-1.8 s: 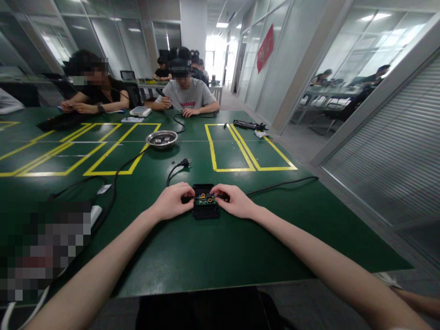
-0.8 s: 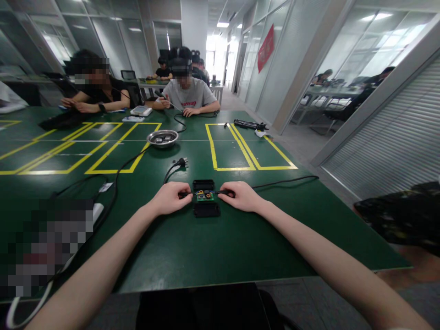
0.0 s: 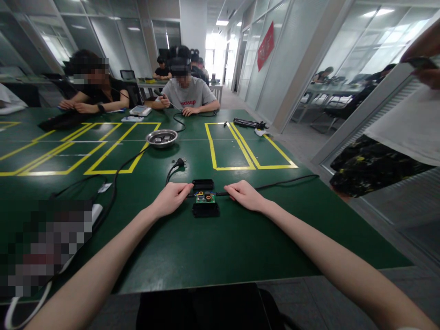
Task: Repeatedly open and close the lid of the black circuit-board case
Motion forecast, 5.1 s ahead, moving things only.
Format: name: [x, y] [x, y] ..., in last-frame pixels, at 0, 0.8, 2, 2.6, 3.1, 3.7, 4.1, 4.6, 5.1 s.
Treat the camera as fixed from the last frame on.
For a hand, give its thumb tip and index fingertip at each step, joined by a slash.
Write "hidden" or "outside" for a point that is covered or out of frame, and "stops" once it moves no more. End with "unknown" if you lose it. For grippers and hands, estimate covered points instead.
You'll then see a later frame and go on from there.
green circuit board with attached power cord: [205, 197] [206, 207] [203, 204] [205, 205] [205, 200] stops
black plastic case base: [206, 211] [206, 211] [204, 208] [206, 208] [206, 203] [206, 200] stops
left hand: [192, 185]/[181, 199] [195, 195]/[181, 208] [194, 191]/[184, 207] [194, 194]/[184, 206] [194, 188]/[185, 201] [200, 205]/[197, 187] [200, 204]/[200, 190] [199, 203]/[203, 180] [200, 204]/[203, 184]
right hand: [222, 187]/[235, 200] [221, 203]/[239, 204] [218, 201]/[235, 205] [214, 197]/[220, 204] [215, 195]/[218, 200] [216, 189]/[208, 186] [217, 188]/[214, 188] [217, 189]/[210, 182] [217, 190]/[213, 187]

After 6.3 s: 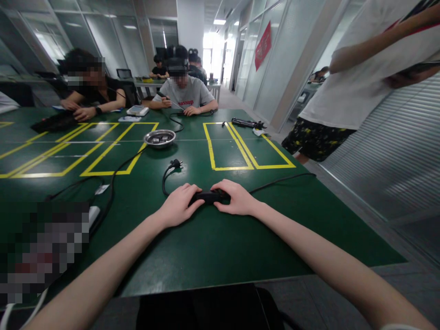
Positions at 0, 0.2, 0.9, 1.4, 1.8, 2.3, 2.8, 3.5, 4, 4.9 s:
black plastic case lid: [209, 194] [210, 194] [209, 196] [207, 195] [207, 194] [207, 196] [208, 193] [261, 156] [280, 160] [281, 158]
black plastic case base: [209, 200] [210, 200] [209, 202] [208, 202] [207, 200] [207, 202] [208, 198] [259, 161] [278, 164] [276, 168]
left hand: [203, 201]/[201, 197] [207, 202]/[205, 194] [207, 204]/[207, 195] [207, 201]/[206, 200] [206, 204]/[203, 196] [206, 203]/[203, 196] [204, 199]/[202, 196] [197, 198]/[202, 185] [197, 200]/[202, 184] [198, 201]/[203, 187]
right hand: [214, 205]/[211, 194] [212, 202]/[211, 195] [210, 205]/[210, 195] [214, 202]/[203, 197] [210, 205]/[202, 191] [211, 204]/[207, 194] [210, 205]/[204, 191] [254, 160]/[256, 151] [273, 165]/[279, 159] [283, 160]/[286, 160]

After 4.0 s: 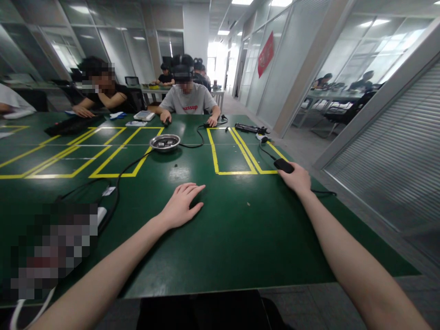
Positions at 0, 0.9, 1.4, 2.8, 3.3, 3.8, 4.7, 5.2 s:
green circuit board with attached power cord: hidden [281, 169] [283, 168] [217, 215] [227, 201] [211, 203] [211, 208] [209, 207]
black plastic case lid: [284, 165] [286, 164] [286, 164] [212, 208] [210, 191] stops
black plastic case base: [283, 170] [280, 173] [281, 171] [216, 219] stops
left hand: [201, 203]/[206, 187] [201, 204]/[206, 191] [202, 204]/[207, 197] [216, 231]/[210, 215] [209, 218]/[210, 197] [206, 217]/[209, 200] [202, 206]/[203, 205] [201, 204]/[201, 207]
right hand: [277, 170]/[283, 164] [288, 166]/[290, 166] [278, 169]/[284, 166] [218, 223]/[209, 212] [226, 207]/[224, 197] [212, 207]/[212, 201] [220, 205]/[212, 202] [217, 220]/[213, 197]

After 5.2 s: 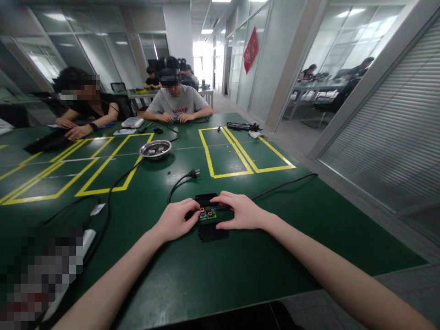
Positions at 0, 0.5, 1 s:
right hand: [217, 227]/[210, 203] [212, 218]/[210, 205] [212, 209]/[210, 203]

